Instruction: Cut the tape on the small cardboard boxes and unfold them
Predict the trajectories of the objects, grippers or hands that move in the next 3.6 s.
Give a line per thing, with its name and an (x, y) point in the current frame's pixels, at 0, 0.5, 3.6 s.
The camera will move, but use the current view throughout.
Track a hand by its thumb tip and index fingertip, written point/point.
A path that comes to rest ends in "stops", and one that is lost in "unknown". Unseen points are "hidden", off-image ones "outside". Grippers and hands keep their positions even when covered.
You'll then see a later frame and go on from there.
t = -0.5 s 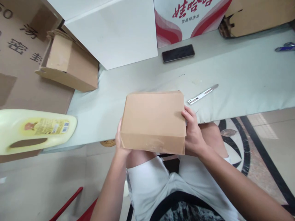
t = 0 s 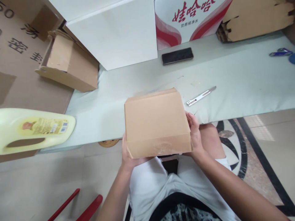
small brown cardboard box: (158, 124) (159, 120) (157, 155)
left hand: (142, 142)/(143, 130) (145, 147)/(134, 130) unknown

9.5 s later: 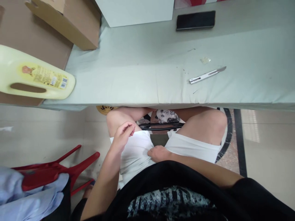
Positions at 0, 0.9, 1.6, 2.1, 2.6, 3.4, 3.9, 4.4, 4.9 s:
left hand: (134, 126)/(133, 130) (135, 126)/(134, 129) (139, 120)/(139, 122) (143, 124)/(143, 126) (142, 123)/(142, 125) (146, 117)/(145, 119) (145, 116)/(144, 118) (144, 113)/(143, 118) (129, 109)/(128, 111)
right hand: (149, 163)/(148, 156) (148, 144)/(147, 140) (164, 161)/(164, 153) (163, 155)/(164, 149) (155, 143)/(158, 140) unknown

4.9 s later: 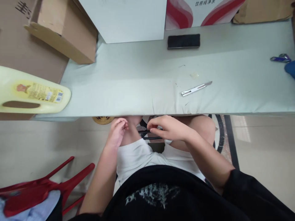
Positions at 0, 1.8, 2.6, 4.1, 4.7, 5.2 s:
small brown cardboard box: (65, 32) (76, 26) hidden (136, 54) (143, 63) (144, 66)
left hand: (127, 122)/(126, 123) (56, 30)/(59, 36) unknown
right hand: (151, 130)/(148, 132) (146, 96)/(145, 100) (155, 79)/(152, 82) unknown

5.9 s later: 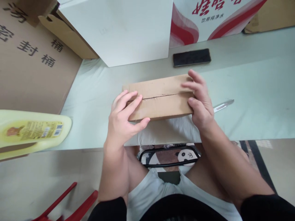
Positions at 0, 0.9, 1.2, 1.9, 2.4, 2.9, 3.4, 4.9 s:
small brown cardboard box: (159, 98) (145, 85) (131, 73) (163, 98) (165, 98) stops
silver utility knife: (220, 107) (220, 107) (220, 107) (220, 107) (220, 107) (220, 107) (222, 100) (204, 92)
left hand: (150, 119)/(144, 97) (116, 116)/(110, 91) (101, 103)/(114, 90) (144, 104)/(141, 106) (155, 117)/(161, 101) (154, 116)/(160, 100) stops
right hand: (189, 102)/(180, 85) (184, 94)/(177, 78) (185, 110)/(178, 74) (190, 103)/(172, 98) (194, 91)/(186, 91) (187, 107)/(189, 107) (186, 106)/(189, 107) (202, 96)/(206, 79)

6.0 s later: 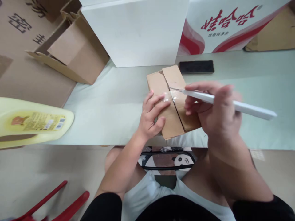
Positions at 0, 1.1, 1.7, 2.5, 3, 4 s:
silver utility knife: (221, 102) (209, 103) (201, 106) (204, 108) (208, 110) (214, 112)
left hand: (165, 118)/(171, 103) (162, 103)/(164, 90) stops
right hand: (224, 82)/(188, 90) (183, 97)/(179, 94) (179, 99)/(175, 97) (182, 102)/(177, 101) (184, 104)/(179, 103) (189, 109)/(181, 108)

